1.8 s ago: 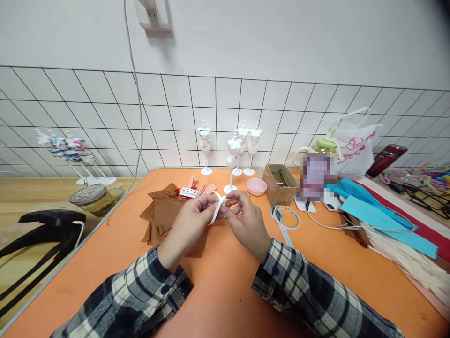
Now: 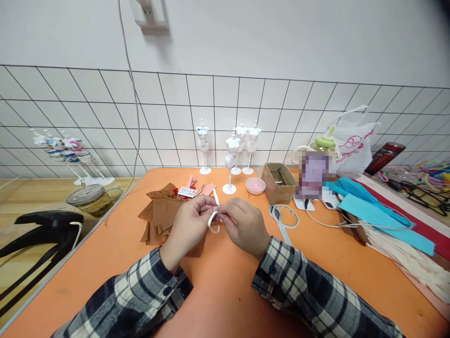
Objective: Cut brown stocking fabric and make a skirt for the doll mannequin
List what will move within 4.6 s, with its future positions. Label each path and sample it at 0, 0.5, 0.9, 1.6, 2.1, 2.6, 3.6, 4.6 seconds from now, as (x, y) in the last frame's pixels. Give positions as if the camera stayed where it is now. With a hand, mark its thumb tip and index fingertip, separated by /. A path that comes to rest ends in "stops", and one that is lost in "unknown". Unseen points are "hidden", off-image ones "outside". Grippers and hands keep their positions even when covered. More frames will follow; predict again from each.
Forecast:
short white tape strip: (217, 198) (215, 194) (214, 193) (215, 196) (214, 193) (217, 198) (218, 210) (229, 219)
long white tape strip: (210, 221) (215, 210) (214, 212) (226, 229) (217, 211) (215, 227) (283, 234) (284, 223)
left hand: (223, 209)/(219, 208) (224, 206)/(219, 201) (225, 205)/(220, 201) (223, 203)/(217, 199) (222, 211)/(218, 198) (222, 213)/(219, 204) (221, 228)/(222, 227) (228, 235)/(229, 237)
right hand: (223, 214)/(218, 214) (222, 209)/(224, 206) (224, 207)/(222, 208) (229, 216)/(223, 217) (227, 206)/(224, 206) (227, 216)/(220, 218) (281, 226)/(295, 226) (281, 223)/(293, 225)

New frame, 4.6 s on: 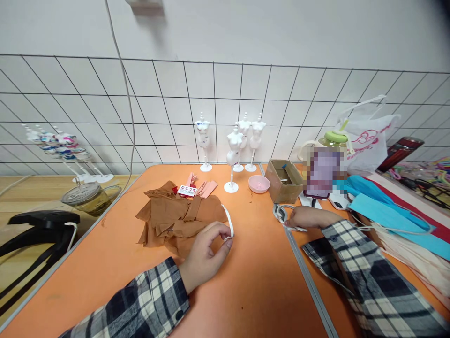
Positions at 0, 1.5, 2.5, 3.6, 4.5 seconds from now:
short white tape strip: (230, 221) (232, 222) (245, 250) (264, 219) (264, 219)
left hand: (230, 240)/(231, 242) (231, 241)/(233, 242) (232, 236)/(246, 243) (238, 251)/(240, 252) (237, 246)/(237, 229)

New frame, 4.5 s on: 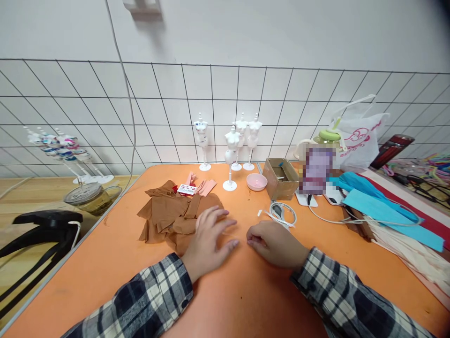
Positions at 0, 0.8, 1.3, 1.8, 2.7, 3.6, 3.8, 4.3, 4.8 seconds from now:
narrow white tape piece: hidden hidden hidden hidden hidden (240, 226) (241, 225) (238, 213) (233, 224)
left hand: (235, 239)/(235, 224) (234, 245)/(237, 249) (231, 232)/(230, 238) (241, 247)/(242, 251) (243, 248)/(246, 249) (228, 232)/(235, 219) (231, 233)/(235, 219) (228, 225)/(232, 223) (230, 230)/(235, 229)
right hand: (251, 241)/(251, 244) (240, 245)/(243, 245) (244, 258)/(237, 262) (296, 210)/(293, 200) (293, 211)/(301, 207) (251, 237)/(246, 234) (252, 233)/(250, 236) (240, 213)/(240, 215) (236, 227)/(234, 228)

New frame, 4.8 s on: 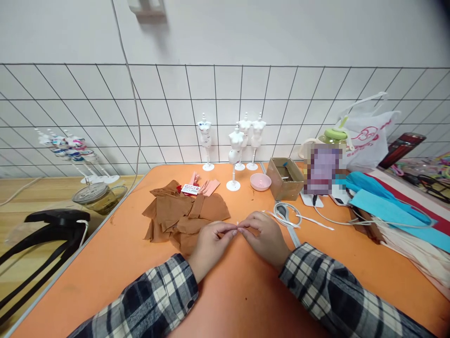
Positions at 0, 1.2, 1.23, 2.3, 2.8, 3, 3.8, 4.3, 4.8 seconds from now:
narrow white tape piece: (237, 224) (234, 227) (234, 227) (237, 225) (237, 230) (237, 231) (247, 215) (281, 199) (288, 177)
left hand: (235, 231)/(240, 230) (235, 228)/(237, 232) (235, 229)/(237, 232) (234, 229)/(237, 232) (239, 231)/(238, 237) (239, 234)/(239, 236) (218, 217)/(217, 216) (216, 216)/(214, 215) (220, 219)/(218, 218)
right hand: (241, 227)/(238, 228) (242, 232)/(234, 230) (242, 233)/(233, 230) (242, 232)/(231, 230) (241, 232)/(236, 231) (242, 232)/(239, 234) (253, 212)/(256, 217) (281, 188)/(279, 189) (297, 174)/(294, 168)

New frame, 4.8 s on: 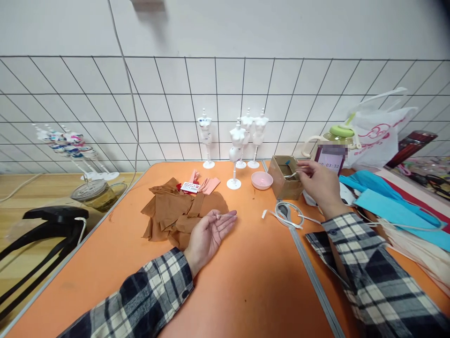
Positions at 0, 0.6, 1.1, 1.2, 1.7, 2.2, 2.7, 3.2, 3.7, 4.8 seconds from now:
left hand: (220, 218)/(217, 217) (218, 219)/(216, 217) (229, 227)/(226, 226) (229, 226)/(227, 226) (236, 233)/(227, 206) (230, 224)/(232, 231) (230, 224)/(230, 231) (235, 230)/(235, 239) (237, 234)/(242, 225) (240, 236)/(246, 235)
right hand: (301, 172)/(298, 166) (240, 233)/(232, 219) (241, 228)/(238, 227) (242, 228)/(239, 226) (246, 222)/(244, 224) (248, 219)/(241, 210) (243, 224)/(237, 220) (239, 233)/(232, 228) (299, 217)/(295, 215) (293, 230)/(291, 229)

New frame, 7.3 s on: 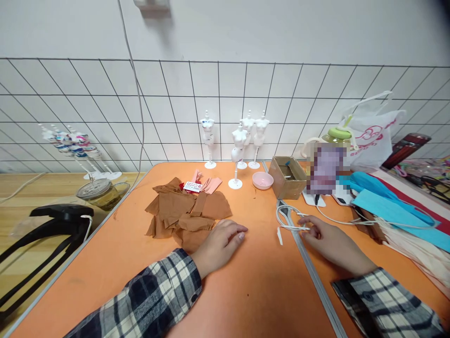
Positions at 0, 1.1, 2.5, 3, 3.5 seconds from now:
left hand: (244, 234)/(248, 232) (244, 235)/(249, 234) (245, 235)/(249, 235) (244, 235)/(249, 234) (222, 232)/(226, 228)
right hand: (305, 232)/(300, 225) (293, 234)/(292, 227) (301, 231)/(296, 231) (305, 227)/(297, 224) (309, 224)/(304, 208)

